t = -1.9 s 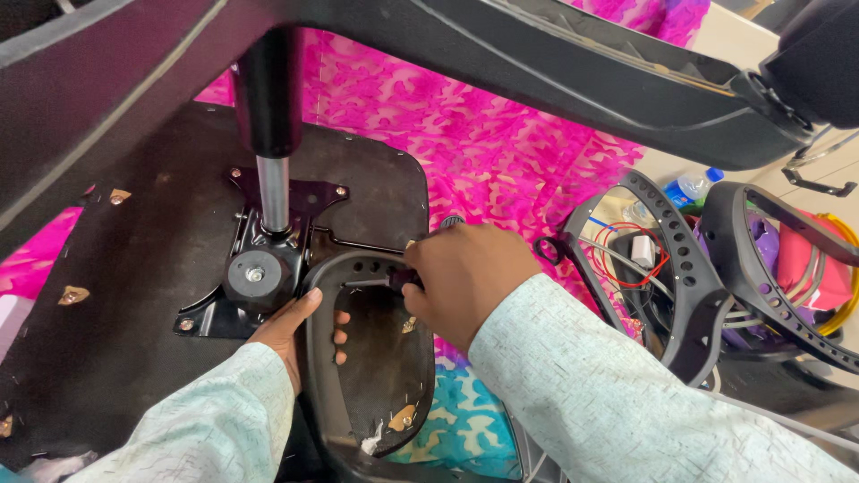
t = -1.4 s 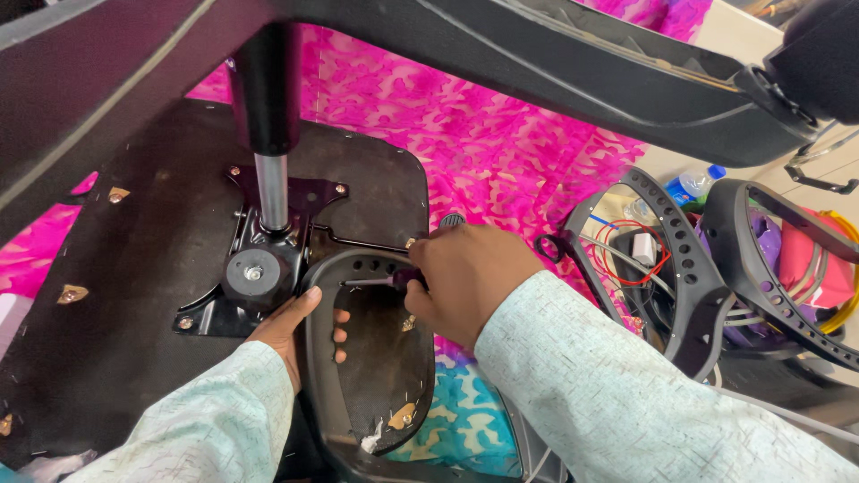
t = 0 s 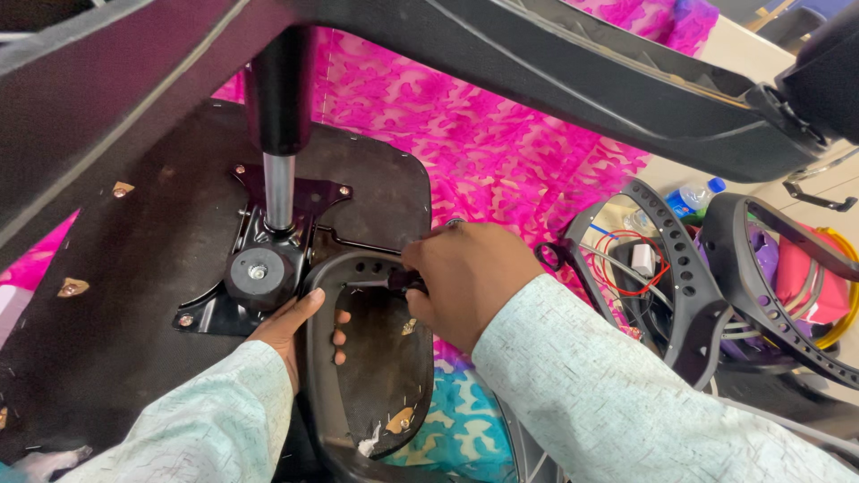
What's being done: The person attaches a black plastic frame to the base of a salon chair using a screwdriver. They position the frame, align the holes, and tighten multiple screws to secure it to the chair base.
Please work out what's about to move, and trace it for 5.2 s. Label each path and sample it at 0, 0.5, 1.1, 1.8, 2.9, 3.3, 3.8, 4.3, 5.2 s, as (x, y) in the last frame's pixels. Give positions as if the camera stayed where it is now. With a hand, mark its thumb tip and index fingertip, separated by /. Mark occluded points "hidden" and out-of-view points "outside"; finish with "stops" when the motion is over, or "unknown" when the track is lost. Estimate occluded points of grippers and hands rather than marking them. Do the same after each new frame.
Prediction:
right hand: (418, 300)/(426, 275) (417, 295)/(417, 267) (412, 304)/(434, 280) (427, 299)/(437, 291) (427, 290)/(413, 259) (424, 292)/(427, 269) (419, 295)/(424, 272) (417, 287)/(403, 260) (417, 291)/(400, 258)

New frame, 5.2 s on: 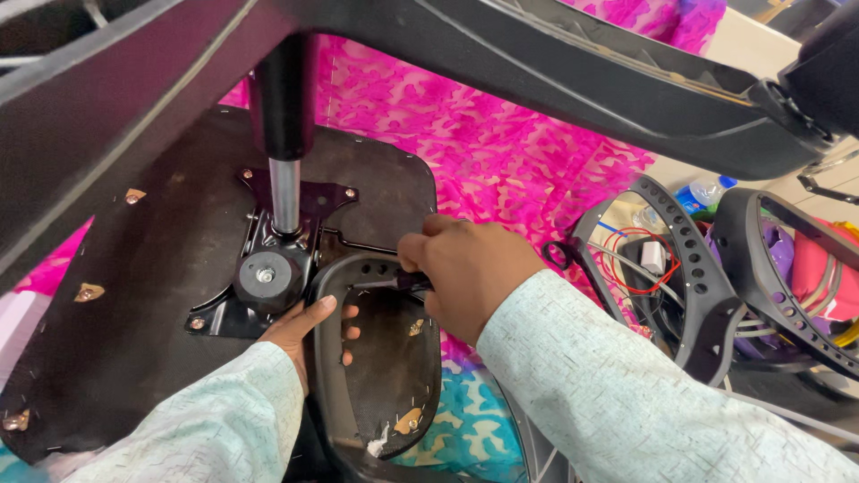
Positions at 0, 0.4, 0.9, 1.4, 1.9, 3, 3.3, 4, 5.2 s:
black-handled screwdriver: (408, 280) (411, 280) (406, 280) (405, 282) (403, 279) (403, 284) (399, 286) (400, 288) (416, 338)
left hand: (334, 300)/(337, 300) (333, 301)/(336, 299) (333, 299)/(336, 300) (331, 299)/(335, 299) (332, 301)/(334, 298) (329, 304)/(334, 305) (329, 312)/(332, 304) (335, 327)/(335, 303) (334, 325)/(333, 300)
right hand: (422, 292)/(405, 259) (426, 284)/(401, 253) (415, 300)/(415, 256) (418, 302)/(446, 286) (417, 297)/(446, 282) (418, 295)/(403, 265) (418, 294)/(431, 284) (423, 302)/(400, 263) (414, 363)/(424, 357)

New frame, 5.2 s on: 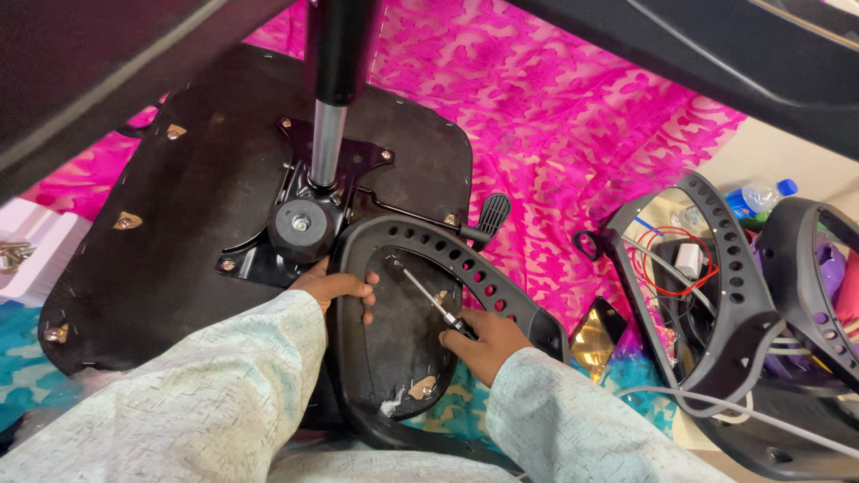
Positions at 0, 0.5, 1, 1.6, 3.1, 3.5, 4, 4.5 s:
black-handled screwdriver: (444, 313) (444, 309) (438, 289) (451, 299) (430, 307) (439, 304) (440, 300) (449, 303)
black plastic armrest frame with holes: (349, 322) (351, 324) (353, 323) (353, 323) (354, 324) (352, 321) (349, 297) (349, 297)
left hand: (365, 289)/(366, 264) (367, 289)/(368, 263) (365, 290)/(369, 262) (368, 287)/(370, 262) (370, 284)/(371, 262) (372, 294)/(322, 250) (410, 329)/(401, 288) (406, 300)/(394, 252)
right hand: (440, 336)/(450, 332) (439, 326)/(460, 332) (436, 305)/(463, 304) (459, 323)/(481, 328) (454, 360)/(418, 301) (475, 356)/(426, 296) (470, 348)/(438, 292) (474, 343)/(443, 288)

